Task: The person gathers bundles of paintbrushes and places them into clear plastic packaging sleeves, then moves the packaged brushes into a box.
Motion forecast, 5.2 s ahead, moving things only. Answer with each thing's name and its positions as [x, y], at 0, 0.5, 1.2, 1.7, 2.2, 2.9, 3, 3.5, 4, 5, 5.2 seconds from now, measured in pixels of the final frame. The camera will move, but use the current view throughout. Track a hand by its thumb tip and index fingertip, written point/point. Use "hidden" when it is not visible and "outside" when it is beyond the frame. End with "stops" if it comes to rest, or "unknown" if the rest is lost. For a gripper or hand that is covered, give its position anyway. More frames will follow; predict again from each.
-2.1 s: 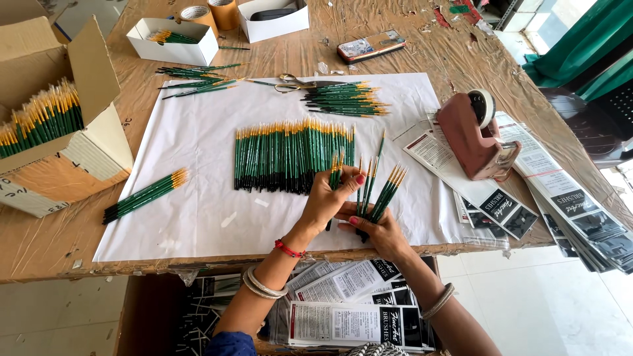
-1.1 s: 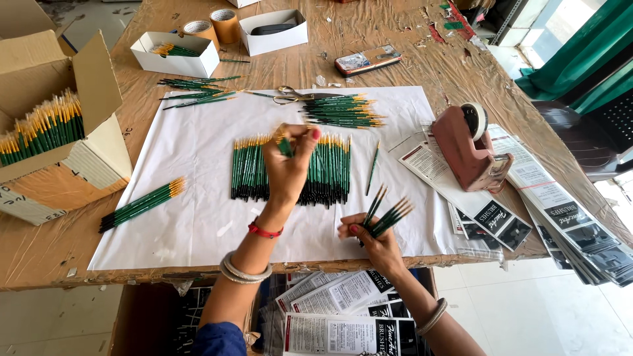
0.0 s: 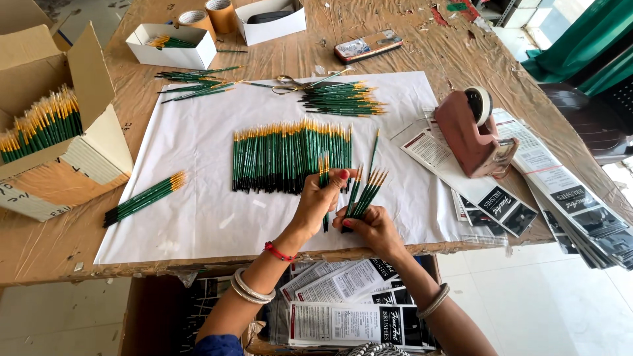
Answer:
bundle of green paintbrushes: [350, 198] [349, 196] [344, 196] [277, 184] [197, 180] [189, 185] stops
bundle of green paintbrushes: hidden hidden hidden hidden hidden [353, 160] [360, 161] [407, 175] [356, 205] [350, 204] [350, 205]
left hand: [343, 173]/[354, 179] [335, 171]/[344, 183] [360, 194]/[355, 188] [276, 187]/[273, 199] [216, 178]/[193, 163] [162, 199]/[139, 175] [144, 217]/[112, 191] [183, 188]/[157, 164] [350, 216]/[355, 210] [353, 224]/[355, 216] [354, 226]/[357, 218]
right hand: [345, 220]/[338, 216] [345, 222]/[336, 212] [337, 231]/[334, 231] [344, 222]/[336, 214] [354, 197]/[348, 193] [338, 145]/[353, 145] [343, 147]/[359, 150] [373, 180]/[373, 164] [345, 227]/[340, 221] [342, 231]/[336, 226] [341, 233]/[336, 229]

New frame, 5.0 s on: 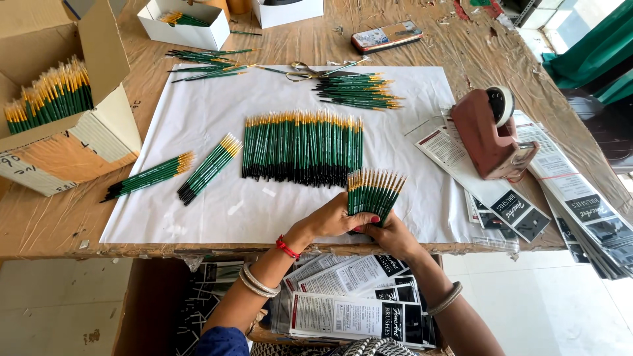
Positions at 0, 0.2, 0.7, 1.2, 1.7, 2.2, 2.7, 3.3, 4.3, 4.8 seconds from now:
left hand: [376, 220]/[378, 212] [377, 222]/[380, 214] [378, 221]/[381, 208] [375, 224]/[380, 215] [350, 188]/[350, 178] [344, 179]/[351, 175] [338, 177]/[348, 182] [359, 182]/[364, 185] [379, 193]/[380, 189] [377, 192]/[379, 189]

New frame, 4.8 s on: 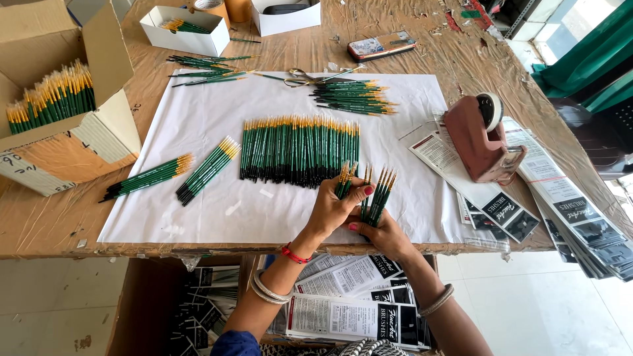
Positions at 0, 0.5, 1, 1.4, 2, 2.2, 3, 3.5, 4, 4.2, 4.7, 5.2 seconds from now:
bundle of green paintbrushes: [365, 199] [366, 198] [361, 201] [376, 198] [377, 197] [364, 185] [355, 193] [360, 195] [308, 202] [249, 206] [224, 206] [216, 207]
left hand: [369, 189]/[371, 187] [372, 191]/[370, 190] [352, 171]/[350, 170] [337, 193]/[337, 196] [342, 179]/[336, 184] [326, 145]/[324, 149] [360, 179]/[364, 184] [364, 180]/[362, 184] [311, 205]/[305, 208] [265, 210]/[244, 206] [248, 214]/[228, 190] [244, 217]/[223, 191]
right hand: [351, 226]/[343, 215] [354, 225]/[346, 213] [350, 227]/[337, 217] [381, 212]/[376, 202] [391, 211]/[383, 211] [379, 215]/[370, 211] [355, 220]/[351, 213] [355, 220]/[350, 211] [367, 214]/[361, 202] [377, 206]/[374, 194] [366, 145]/[379, 152] [360, 146]/[373, 149]

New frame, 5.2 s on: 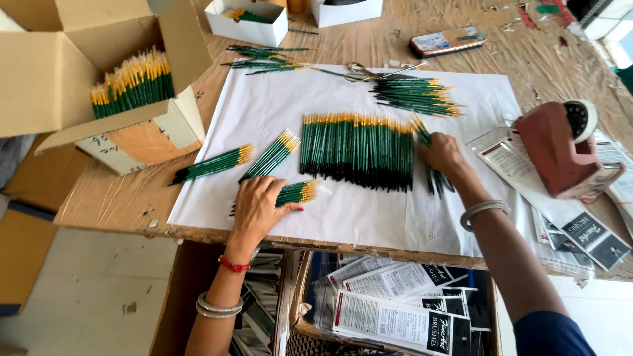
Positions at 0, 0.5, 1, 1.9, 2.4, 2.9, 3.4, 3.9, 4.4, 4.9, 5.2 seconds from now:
bundle of green paintbrushes: [429, 156] [470, 222] [455, 210] [449, 208] [450, 210] [447, 209] [450, 211] [454, 208] [453, 211] [450, 210] [448, 211]
left hand: [303, 210]/[283, 181] [310, 195]/[308, 176] [459, 229]/[462, 221] [458, 238]/[458, 227] [452, 234]/[452, 231] [454, 238]/[456, 226] [455, 235]/[457, 216] [438, 191]/[438, 186] [450, 199]/[440, 200] [457, 200]/[451, 196] [457, 204]/[453, 200]
right hand: [420, 144]/[433, 148] [450, 224]/[445, 219] [429, 231]/[425, 227] [426, 235]/[423, 226] [428, 233]/[423, 226] [423, 236]/[419, 226] [423, 235]/[420, 223] [426, 230]/[422, 221] stops

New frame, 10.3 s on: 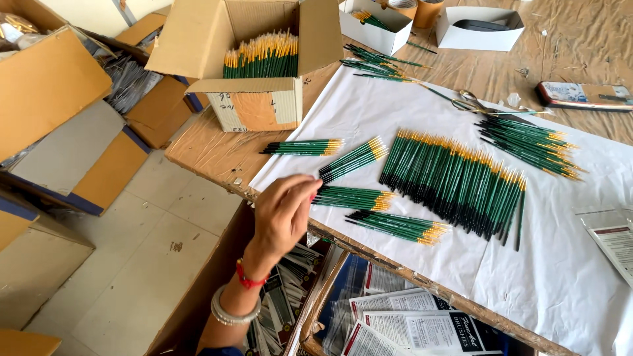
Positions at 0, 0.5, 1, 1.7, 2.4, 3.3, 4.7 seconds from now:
bundle of green paintbrushes: hidden hidden hidden [573, 312] [553, 290] [529, 290] [542, 284]

